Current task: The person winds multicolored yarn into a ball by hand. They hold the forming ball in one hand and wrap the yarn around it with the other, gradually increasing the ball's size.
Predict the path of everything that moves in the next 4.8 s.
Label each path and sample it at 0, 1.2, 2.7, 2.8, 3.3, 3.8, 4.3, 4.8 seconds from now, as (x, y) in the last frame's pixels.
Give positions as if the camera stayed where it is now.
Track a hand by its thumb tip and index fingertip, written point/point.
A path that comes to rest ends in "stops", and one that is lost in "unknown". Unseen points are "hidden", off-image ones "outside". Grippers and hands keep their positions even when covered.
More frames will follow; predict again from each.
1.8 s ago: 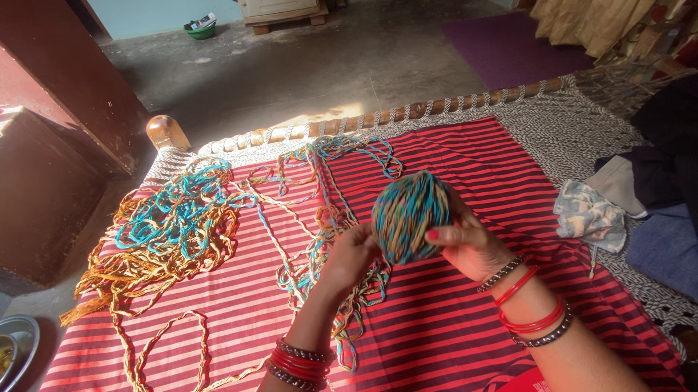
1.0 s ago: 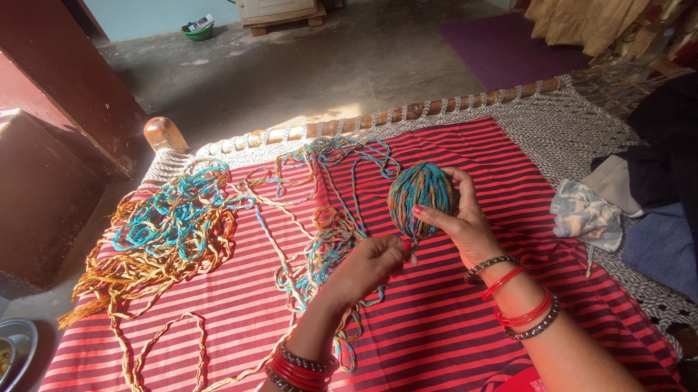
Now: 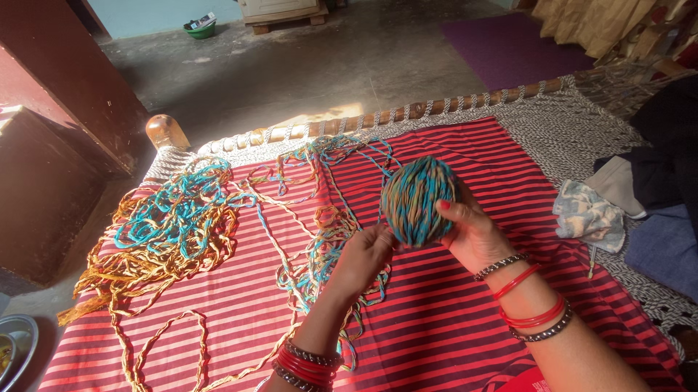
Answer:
teal and tan yarn ball: (419, 201) (404, 231) (401, 240) (395, 250) (419, 201) (412, 212) (391, 259) (414, 206)
loose multicolored yarn strand: (325, 248) (316, 254) (312, 259) (305, 265) (325, 248) (323, 249) (339, 296) (326, 250)
left hand: (394, 227)/(398, 249) (371, 220)/(378, 230) (371, 210)/(380, 224) (363, 206)/(369, 219) (392, 237)/(396, 250) (395, 226)/(403, 241) (369, 211)/(371, 223) (397, 249)/(399, 233)
right hand: (440, 203)/(431, 172) (430, 247)/(408, 192) (407, 259)/(397, 209) (411, 272)/(392, 213) (439, 212)/(427, 177) (413, 238)/(422, 192) (416, 283)/(391, 224) (433, 208)/(425, 181)

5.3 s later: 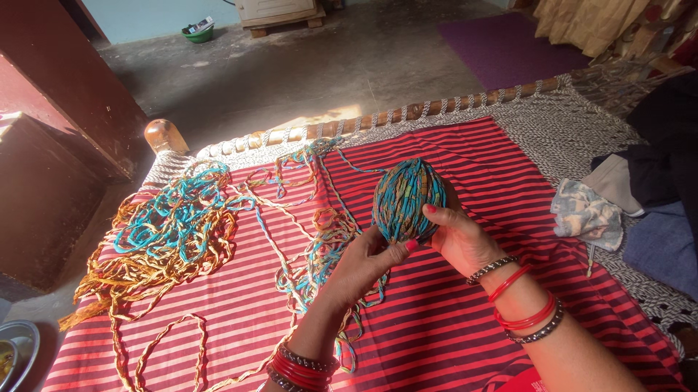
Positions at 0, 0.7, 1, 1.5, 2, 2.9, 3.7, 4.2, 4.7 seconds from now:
teal and tan yarn ball: (409, 203) (427, 196) (404, 214) (392, 259) (424, 200) (407, 223) (421, 200) (410, 212) (396, 249)
loose multicolored yarn strand: (325, 250) (327, 250) (316, 251) (338, 297) (327, 253) (314, 251) (324, 251) (322, 250) (305, 261)
left hand: (409, 244)/(408, 234) (410, 248)/(412, 259) (384, 222)/(395, 233) (363, 211)/(363, 227) (408, 254)/(404, 261) (378, 218)/(388, 233) (399, 244)/(402, 259) (398, 234)/(405, 255) (368, 213)/(379, 228)
right hand: (429, 208)/(416, 181) (428, 201)/(441, 169) (401, 237)/(404, 185) (424, 278)/(385, 221) (428, 205)/(437, 181) (410, 239)/(411, 187) (433, 207)/(440, 173) (422, 219)/(422, 182) (410, 271)/(391, 207)

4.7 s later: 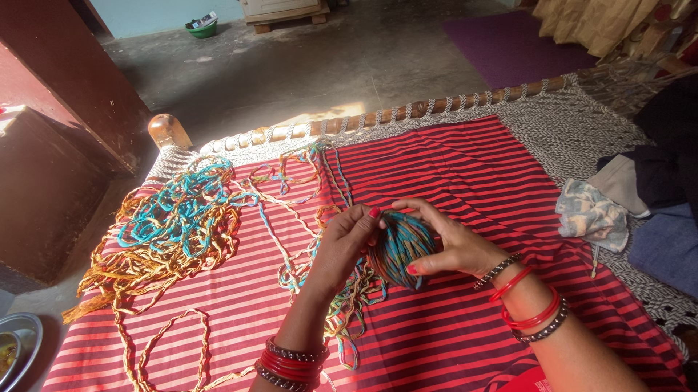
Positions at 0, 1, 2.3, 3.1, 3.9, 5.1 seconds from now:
teal and tan yarn ball: (400, 248) (425, 199) (428, 197) (398, 256) (418, 203) (395, 254)
loose multicolored yarn strand: (309, 259) (329, 250) (328, 251) (339, 296) (328, 251) (339, 297)
left hand: (372, 211)/(382, 226) (413, 239)/(414, 252) (415, 252)/(414, 264) (369, 211)/(374, 223) (417, 245)/(408, 237) (370, 209)/(375, 218)
right hand: (414, 270)/(395, 206) (428, 207)/(444, 171) (440, 200)/(446, 169) (418, 281)/(388, 218) (430, 220)/(439, 170) (403, 285)/(385, 219)

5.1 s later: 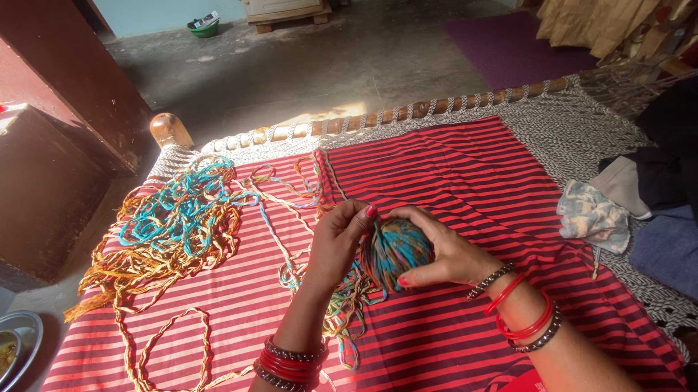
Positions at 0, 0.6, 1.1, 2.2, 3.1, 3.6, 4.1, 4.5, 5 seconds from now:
teal and tan yarn ball: (396, 254) (425, 205) (425, 199) (402, 239) (405, 245) (409, 232) (410, 217) (430, 203) (407, 215)
loose multicolored yarn strand: (340, 296) (324, 248) (331, 249) (313, 255) (311, 259) (317, 252) (329, 250) (331, 254) (323, 250)
left hand: (371, 209)/(376, 218) (396, 233)/(397, 242) (414, 243)/(412, 258) (373, 216)/(380, 226) (379, 216)/(385, 229) (371, 220)/(383, 235) (401, 244)/(397, 269) (415, 258)/(418, 268) (390, 223)/(399, 245)
right hand: (404, 284)/(386, 218) (442, 206)/(434, 175) (442, 202)/(441, 169) (432, 253)/(410, 198) (411, 267)/(395, 212) (442, 238)/(418, 185) (431, 209)/(413, 188) (436, 194)/(444, 168) (420, 222)/(417, 178)

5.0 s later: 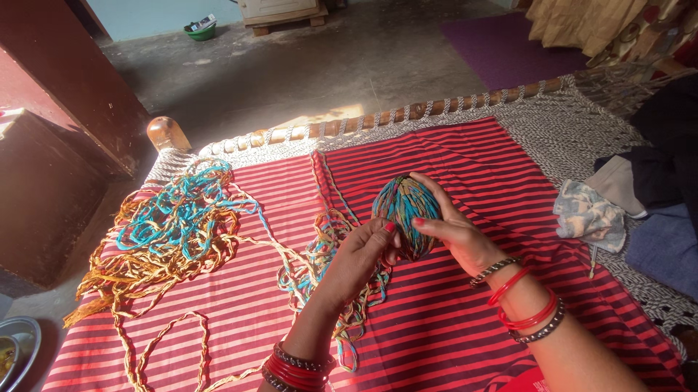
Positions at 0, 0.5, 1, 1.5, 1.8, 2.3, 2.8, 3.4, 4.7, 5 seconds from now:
teal and tan yarn ball: (406, 216) (410, 229) (397, 274) (397, 264) (415, 215) (414, 215) (391, 263) (427, 196) (396, 264) (412, 221)
loose multicolored yarn strand: (323, 250) (317, 253) (339, 299) (340, 299) (324, 253) (322, 252) (340, 299) (326, 253) (342, 300) (318, 256)
left hand: (389, 224)/(398, 245) (375, 216)/(386, 236) (367, 207)/(369, 223) (366, 213)/(373, 226) (393, 237)/(398, 250) (393, 227)/(402, 243) (362, 208)/(366, 224) (402, 246)/(398, 261) (360, 209)/(365, 228) (376, 227)/(385, 244)
right hand: (419, 223)/(416, 179) (413, 248)/(413, 205) (414, 294)/(388, 241) (432, 276)/(395, 222) (437, 222)/(420, 185) (412, 242)/(418, 190) (419, 286)/(385, 230) (440, 203)/(442, 175) (416, 276)/(391, 223) (437, 227)/(414, 189)

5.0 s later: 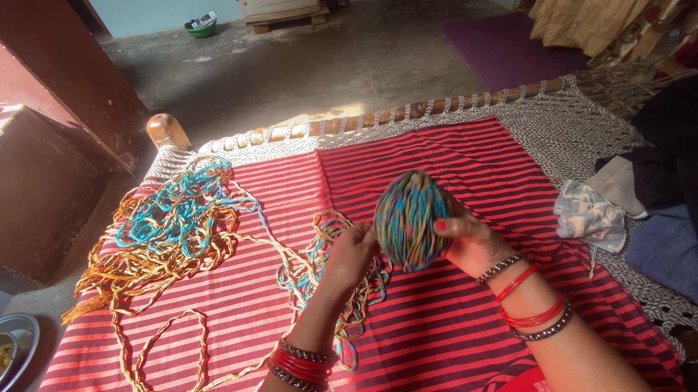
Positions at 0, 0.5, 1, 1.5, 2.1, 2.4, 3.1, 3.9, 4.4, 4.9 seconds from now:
teal and tan yarn ball: (413, 220) (419, 210) (418, 208) (395, 257) (430, 194) (412, 219) (410, 225) (423, 203) (407, 228) (403, 241)
loose multicolored yarn strand: (318, 255) (327, 255) (322, 255) (341, 299) (325, 256) (318, 255) (316, 257) (329, 257) (316, 256) (310, 261)
left hand: (377, 225)/(385, 242) (410, 246)/(408, 266) (398, 231)/(406, 253) (358, 203)/(363, 224) (408, 243)/(408, 260) (384, 220)/(395, 237) (380, 223)/(391, 232) (419, 254)/(417, 260) (383, 219)/(394, 234) (370, 216)/(376, 229)
right hand: (439, 226)/(415, 188) (419, 220)/(434, 184) (417, 227)/(436, 181) (428, 272)/(390, 206) (435, 203)/(446, 168) (411, 245)/(415, 186) (447, 230)/(416, 188) (441, 197)/(431, 174) (409, 250)/(408, 197) (436, 254)/(405, 200)

